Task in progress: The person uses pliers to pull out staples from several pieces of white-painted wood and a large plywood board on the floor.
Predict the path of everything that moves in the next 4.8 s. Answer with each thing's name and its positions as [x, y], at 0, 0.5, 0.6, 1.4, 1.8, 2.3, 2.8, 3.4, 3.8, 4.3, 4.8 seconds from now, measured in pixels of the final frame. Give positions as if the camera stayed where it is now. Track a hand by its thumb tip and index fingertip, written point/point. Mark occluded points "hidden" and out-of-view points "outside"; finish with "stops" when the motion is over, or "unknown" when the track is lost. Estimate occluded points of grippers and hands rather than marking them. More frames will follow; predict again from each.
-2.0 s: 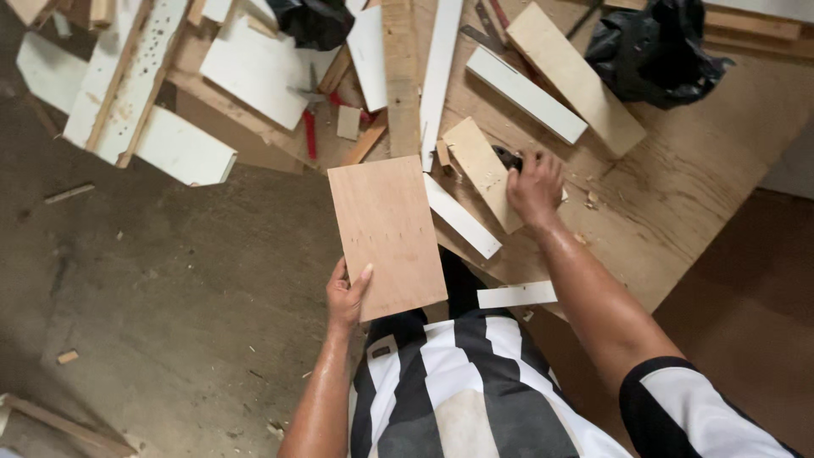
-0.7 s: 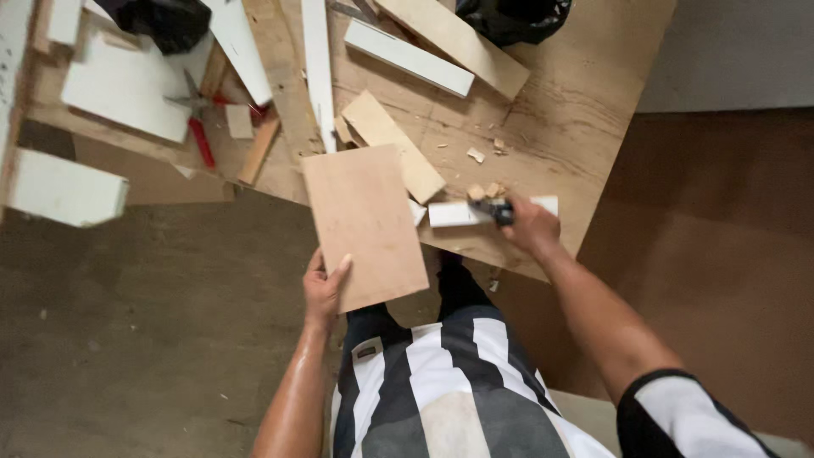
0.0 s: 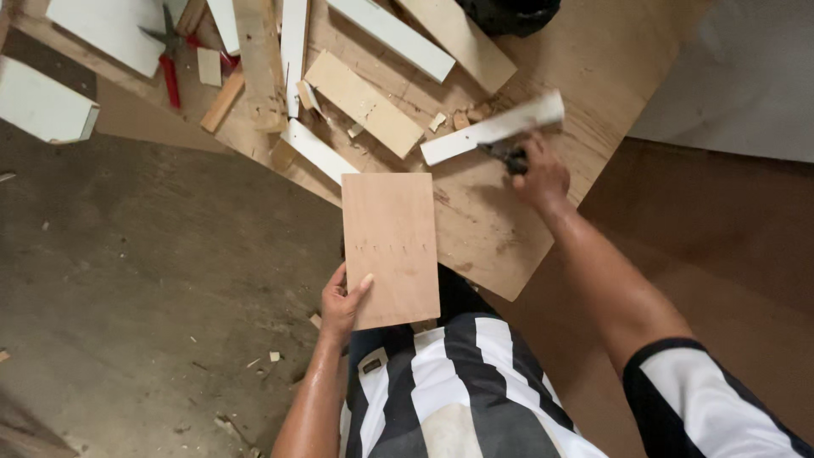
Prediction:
rectangular plywood board: [390, 249] [391, 246] [391, 245] [385, 240] [387, 239] [392, 237] [394, 239] [402, 228] [400, 228] [406, 230] [408, 238]
black-handled pliers: [506, 155] [474, 169] [475, 179] [488, 178] [499, 178] stops
white-painted wood strip: [493, 129] [498, 112] [492, 164] stops
small wooden block: [460, 121] [460, 121] [460, 121] [466, 111] [377, 96] stops
left hand: [369, 280]/[361, 259] [371, 277]/[364, 257] [370, 274]/[362, 255] [368, 272]/[357, 253] [369, 272]/[359, 253] [373, 267]/[363, 250] [374, 268]/[364, 250] [383, 259]/[375, 241] [381, 259]/[373, 241] [386, 261]/[377, 243] [387, 268]/[381, 250]
right hand: [513, 175]/[520, 148] [490, 188]/[488, 163] [482, 197]/[488, 164] [455, 130]/[473, 101] [481, 116]/[498, 95] [457, 148]/[475, 132] [455, 133]/[464, 120] [516, 37]/[526, 18] [504, 137]/[494, 123] [488, 131]/[486, 127] [509, 46]/[514, 21]

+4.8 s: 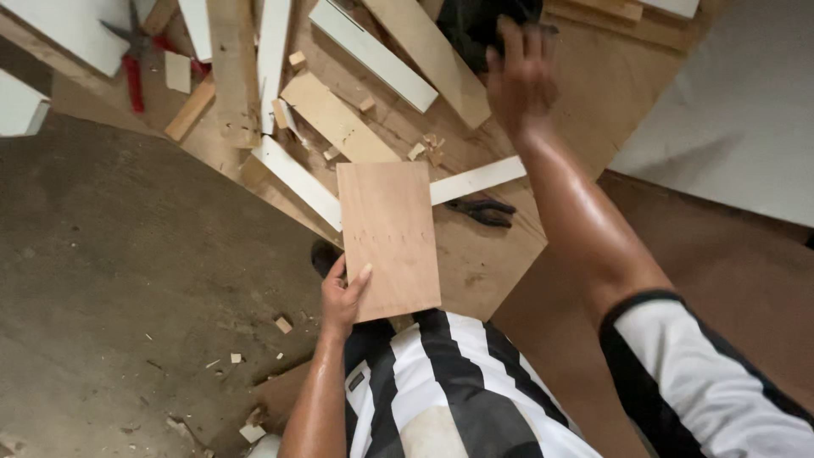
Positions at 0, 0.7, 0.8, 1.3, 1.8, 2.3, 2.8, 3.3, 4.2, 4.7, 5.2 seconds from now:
rectangular plywood board: [389, 240] [380, 281] [380, 289] [377, 298] [389, 282] [400, 264] stops
black-handled pliers: [480, 210] [480, 210] [480, 210] [480, 210] [448, 216] [453, 281] [420, 308] [433, 299] [427, 301] [423, 301] [436, 307]
left hand: [367, 270]/[361, 251] [352, 305]/[349, 284] [355, 310]/[355, 290] [342, 318]/[341, 305] [352, 305]/[354, 306] [379, 291]/[354, 293] [382, 289]/[356, 289] [383, 286]/[358, 289] stops
right hand: [495, 61]/[502, 39] [464, 167]/[474, 153] [457, 151]/[466, 135] [470, 83]/[471, 79] [471, 219]/[491, 192] [457, 284]/[481, 274] [431, 308]/[447, 287] [442, 308]/[460, 292] [439, 309]/[454, 290] [442, 315]/[455, 292] [447, 318]/[460, 299]

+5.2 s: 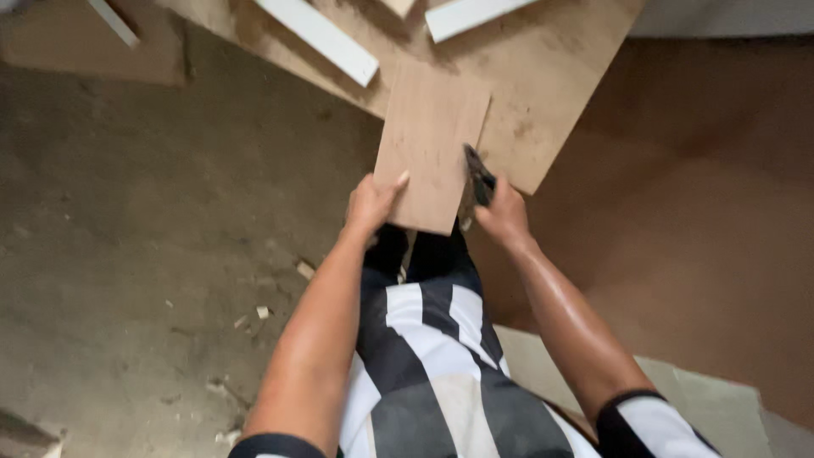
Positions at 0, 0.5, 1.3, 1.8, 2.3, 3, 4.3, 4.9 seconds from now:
rectangular plywood board: [431, 149] [454, 207] [475, 185] [484, 184] [493, 176] stops
black-handled pliers: [480, 174] [541, 210] [580, 185] [509, 151] [513, 141] [513, 150] [519, 159] [515, 170]
left hand: [407, 178]/[384, 180] [424, 218]/[402, 207] [437, 184]/[424, 185] [445, 181]/[428, 184] [454, 171]/[438, 183] stops
right hand: [479, 205]/[492, 182] [520, 216]/[534, 210] [557, 187]/[573, 184] [523, 173]/[526, 139] [519, 166]/[512, 132] [527, 175]/[513, 143] [530, 182]/[518, 147] [530, 190]/[517, 158]

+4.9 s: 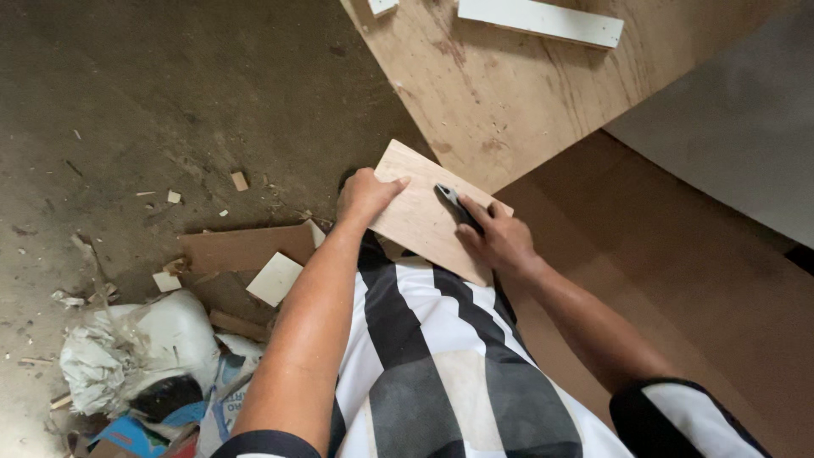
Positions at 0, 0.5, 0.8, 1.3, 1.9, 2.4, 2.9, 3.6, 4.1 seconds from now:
black-handled pliers: [458, 209] [464, 211] [468, 211] [461, 206] [442, 222] [441, 221] [476, 186] [466, 185] [458, 191]
left hand: [408, 183]/[385, 186] [408, 182]/[379, 183] [406, 183]/[383, 187] [403, 183]/[379, 188] [405, 177]/[372, 177] [405, 180]/[377, 181] [403, 181]/[377, 186] [392, 180]/[368, 186] [386, 183]/[369, 190]
right hand: [463, 233]/[464, 199] [464, 237]/[471, 200] [464, 234]/[470, 199] [461, 230]/[468, 194] [452, 248]/[446, 214] [450, 245]/[445, 213] [473, 210]/[484, 175] [465, 208]/[474, 169] [459, 213]/[464, 177]

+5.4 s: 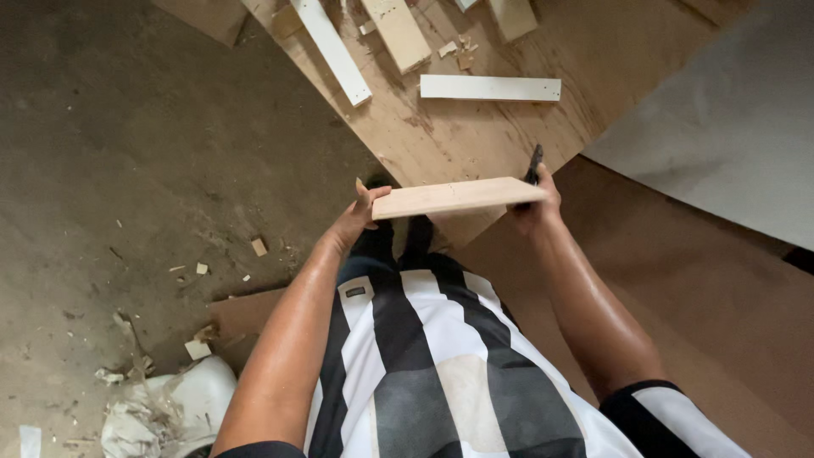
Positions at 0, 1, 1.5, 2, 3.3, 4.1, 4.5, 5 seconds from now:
rectangular plywood board: [458, 197] [435, 166] [436, 156] [432, 147] stops
black-handled pliers: [532, 173] [466, 223] [454, 213] [455, 207] [441, 203] [461, 199] [504, 144] [451, 197]
left hand: [362, 190]/[389, 190] [387, 170]/[378, 201] [391, 170]/[370, 160] [426, 178]/[416, 156] [421, 161]/[402, 128] [422, 158]/[405, 124] stops
right hand: [543, 161]/[525, 175] [467, 230]/[471, 239] [444, 222]/[455, 230] [454, 210]/[456, 224] [426, 219]/[453, 210] [443, 209]/[465, 218] [490, 153]/[499, 164] [454, 204]/[461, 207]

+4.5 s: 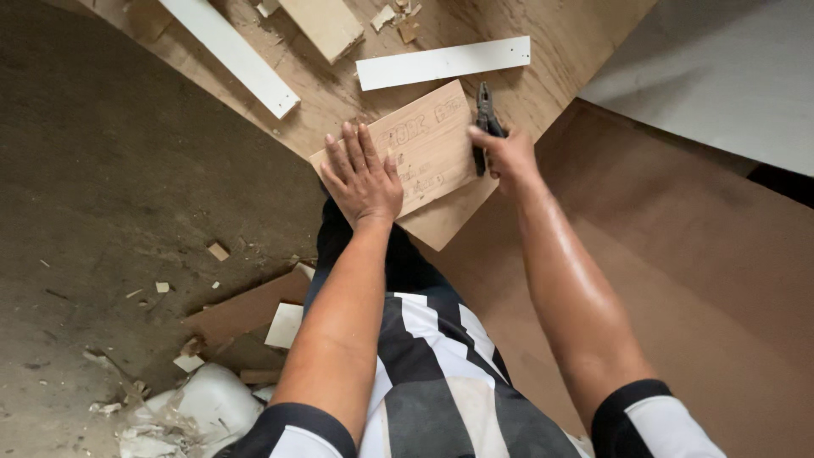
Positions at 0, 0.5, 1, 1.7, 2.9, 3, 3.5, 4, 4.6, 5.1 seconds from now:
black-handled pliers: [485, 118] [435, 194] [423, 194] [423, 193] [419, 181] [417, 177] [414, 172] [417, 173] [454, 142] [481, 118]
right hand: [470, 134]/[483, 142] [441, 203]/[449, 204] [419, 207]/[452, 189] [416, 229]/[438, 189] [434, 184]/[440, 187] [433, 180]/[445, 182] [403, 216]/[437, 171] [427, 208]/[440, 170] [446, 174]/[460, 154] [491, 129]/[485, 135]

